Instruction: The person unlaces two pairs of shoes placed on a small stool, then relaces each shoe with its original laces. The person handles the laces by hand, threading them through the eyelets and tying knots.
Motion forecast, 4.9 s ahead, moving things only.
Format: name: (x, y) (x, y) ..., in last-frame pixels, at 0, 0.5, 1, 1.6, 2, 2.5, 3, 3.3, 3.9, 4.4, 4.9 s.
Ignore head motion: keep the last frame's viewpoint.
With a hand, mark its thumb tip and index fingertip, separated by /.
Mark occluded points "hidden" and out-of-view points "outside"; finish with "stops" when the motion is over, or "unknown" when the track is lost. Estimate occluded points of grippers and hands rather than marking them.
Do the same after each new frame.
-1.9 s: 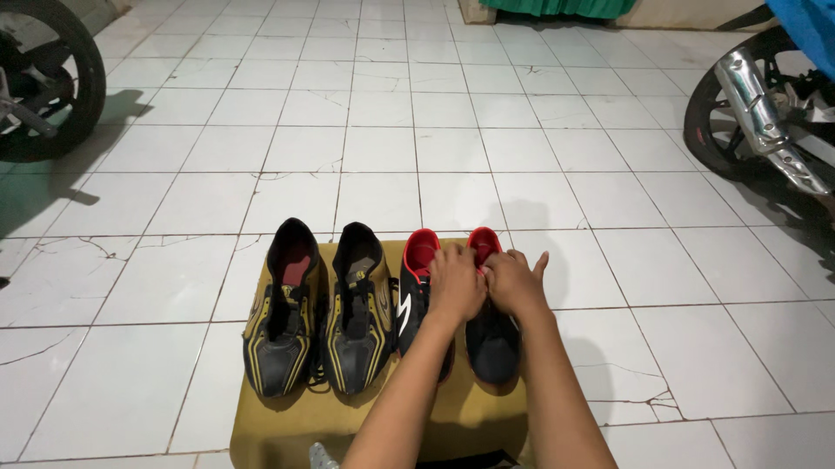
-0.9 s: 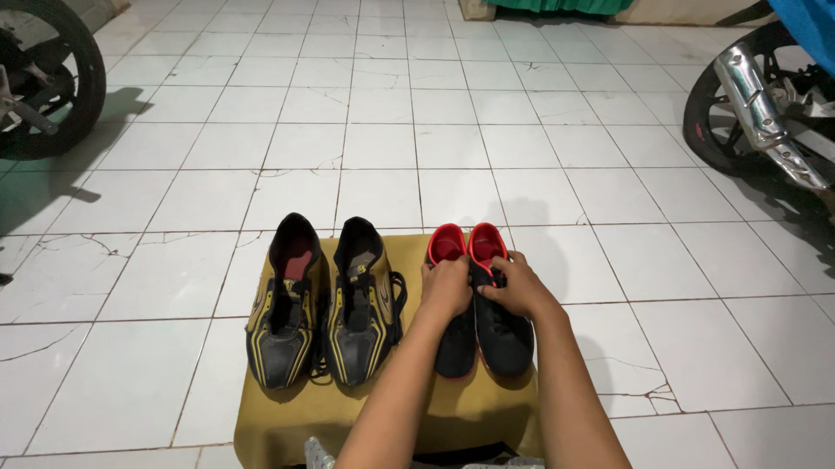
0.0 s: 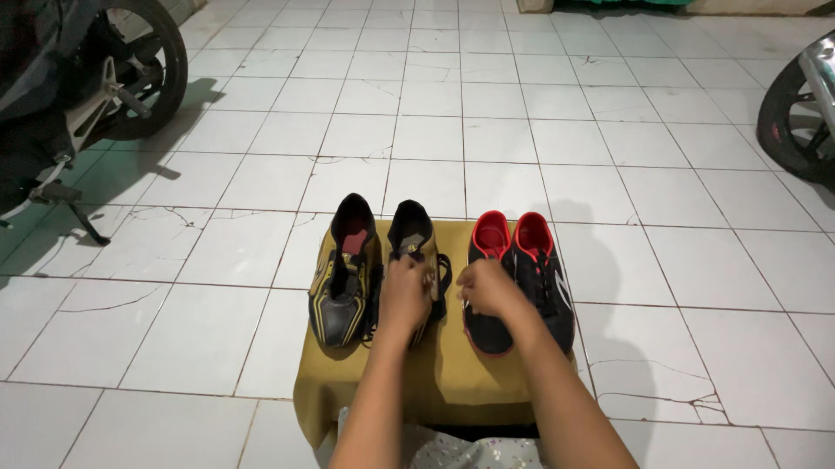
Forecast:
black shoelace: (444, 280) (444, 280) (449, 279) (457, 254) (464, 238) (483, 233) (451, 286) (456, 324) (457, 348) (449, 339) (453, 341)
left hand: (426, 281)/(434, 270) (423, 305)/(436, 291) (424, 289)/(425, 283) (449, 294)/(460, 284) (461, 265)/(472, 262) (443, 264)/(480, 304) (407, 224)/(425, 224) (460, 255)/(469, 262) (482, 319)/(488, 297) (432, 280)/(434, 277) (417, 290)/(424, 283)
right hand: (460, 293)/(460, 286) (445, 333)/(458, 321) (449, 306)/(455, 288) (484, 253)/(483, 242) (506, 240)/(503, 226) (527, 234)/(519, 216) (470, 285)/(465, 277) (473, 223)/(459, 238) (480, 244)/(478, 230) (442, 284)/(441, 279) (448, 290)/(441, 280)

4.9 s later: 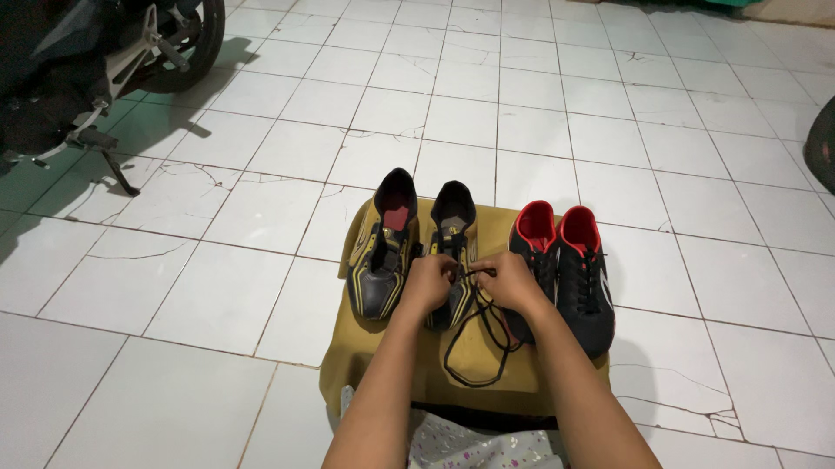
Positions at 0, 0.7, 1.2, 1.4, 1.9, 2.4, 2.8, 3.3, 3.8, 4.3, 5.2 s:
black shoelace: (480, 326) (480, 328) (480, 327) (479, 327) (480, 329) (478, 329) (477, 327) (468, 316) (474, 324) (474, 324) (466, 309)
left hand: (448, 272)/(455, 266) (451, 271)/(457, 264) (453, 277)/(455, 266) (454, 273)/(452, 255) (454, 263)/(456, 244) (436, 266)/(445, 243) (420, 248)/(426, 232) (374, 233)/(382, 222) (444, 277)/(450, 266) (423, 246)/(431, 234) (395, 224)/(403, 216)
right hand: (479, 275)/(473, 264) (470, 279)/(474, 276) (463, 281)/(466, 279) (461, 281)/(470, 281) (463, 268)/(473, 268) stops

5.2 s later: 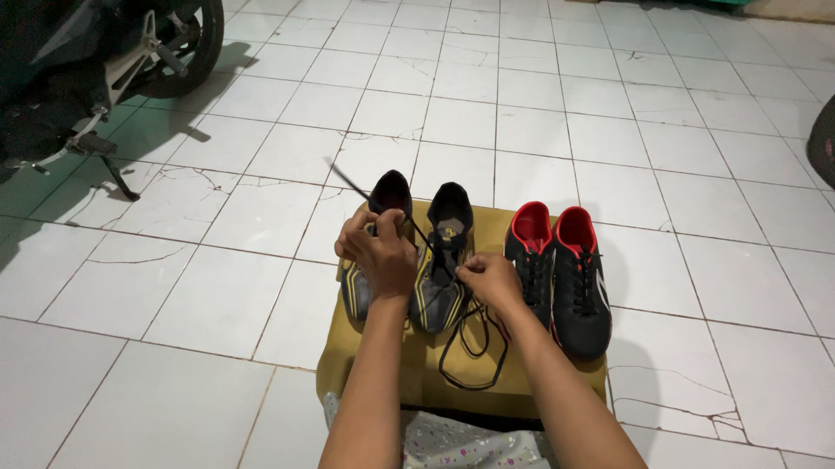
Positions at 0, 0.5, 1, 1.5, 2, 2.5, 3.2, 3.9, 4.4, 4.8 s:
black shoelace: (463, 310) (464, 310) (469, 319) (472, 323) (469, 322) (476, 323) (469, 319) (464, 331) stops
left hand: (391, 227)/(399, 218) (387, 211)/(390, 209) (439, 219)/(435, 220) (415, 231)/(414, 222) (435, 248)/(433, 247) (450, 259)/(443, 263) (413, 257)/(413, 250) (419, 279)/(416, 277) (430, 279)/(416, 275) (435, 275)/(417, 273)
right hand: (459, 271)/(467, 271) (458, 271)/(467, 270) (484, 272)/(487, 267) (465, 316)/(478, 316) (463, 314)/(472, 315) (472, 319)/(481, 318) (445, 279)/(449, 277) (443, 278)/(443, 272) (436, 284)/(434, 276) (440, 278)/(441, 273)

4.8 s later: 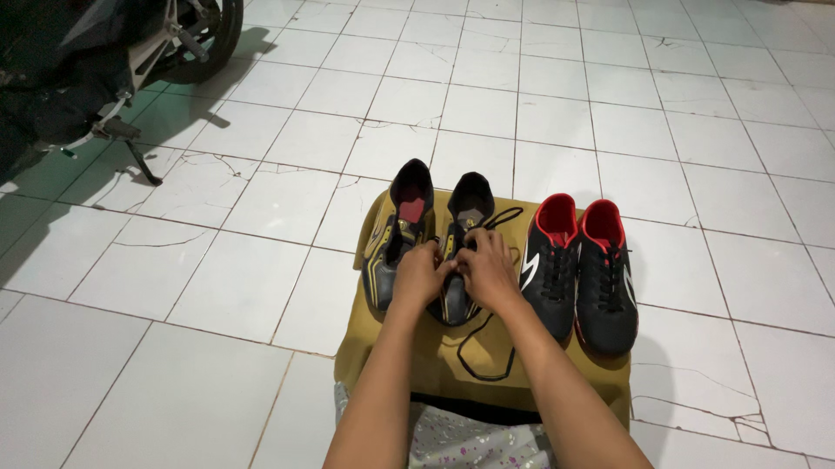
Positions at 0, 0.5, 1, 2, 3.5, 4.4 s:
black shoelace: (483, 323) (487, 314) (490, 286) (486, 313) (485, 318) (481, 258)
right hand: (460, 268)/(461, 263) (486, 252)/(486, 246) (565, 212)/(570, 212) (465, 264)/(467, 258) (456, 269)/(456, 261) (517, 215)/(518, 217)

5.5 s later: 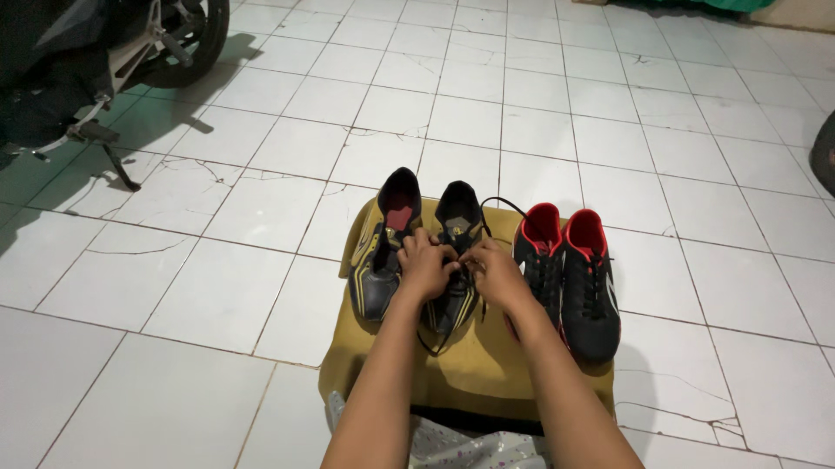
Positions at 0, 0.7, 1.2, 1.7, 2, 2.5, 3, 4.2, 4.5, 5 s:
black shoelace: (470, 263) (466, 257) (470, 251) (468, 245) (465, 236) (463, 237) (454, 245) (469, 241) (482, 231) (488, 188)
left hand: (457, 268)/(455, 260) (451, 254)/(452, 247) (451, 246)/(453, 238) (438, 214)/(434, 211) (431, 193)/(429, 195) (433, 205)/(429, 197) (441, 266)/(430, 249) (452, 258)/(435, 243) (466, 228)/(465, 229) (481, 161)/(494, 177)
right hand: (473, 268)/(464, 261) (467, 268)/(465, 258) (460, 271)/(464, 250) (463, 274)/(460, 264) (462, 274)/(460, 264) (459, 273)/(456, 268) (448, 283)/(452, 274) (488, 231)/(492, 229) (501, 213)/(500, 215) (509, 162)/(504, 153)

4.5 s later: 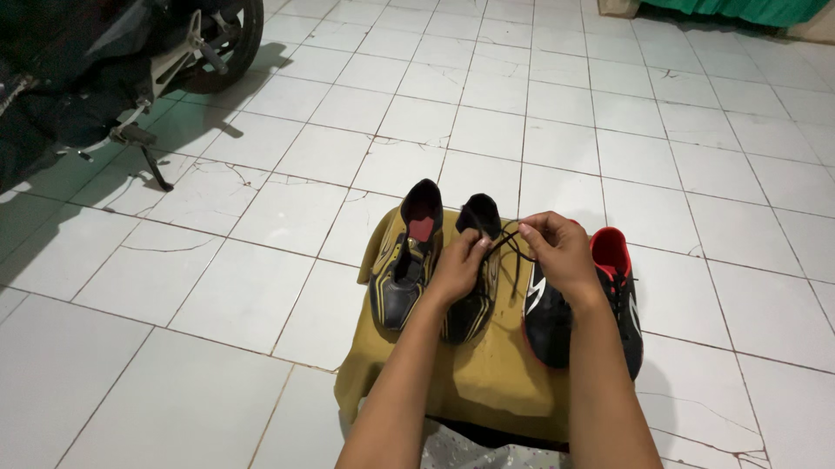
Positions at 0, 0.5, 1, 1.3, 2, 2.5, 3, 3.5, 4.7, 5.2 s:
black shoelace: (502, 244) (510, 202) (483, 155) (489, 147) (458, 140) (451, 149) (472, 132) (512, 109) (506, 139) (508, 146)
left hand: (486, 240)/(485, 241) (504, 175)/(517, 191) (510, 82)/(524, 83) (502, 72)/(504, 50) (454, 24)/outside (439, 72)/(432, 53) (427, 63)/(438, 44) (493, 32)/outside (487, 76)/(484, 56) (516, 99)/(531, 99)
right hand: (521, 227)/(521, 229) (532, 178)/(527, 168) (585, 106)/(590, 106) (483, 179)/(473, 179) (472, 241)/(473, 216) (462, 235)/(457, 234) (513, 167)/(492, 160) (536, 78)/(523, 57) (514, 135)/(513, 134) (518, 130)/(514, 126)

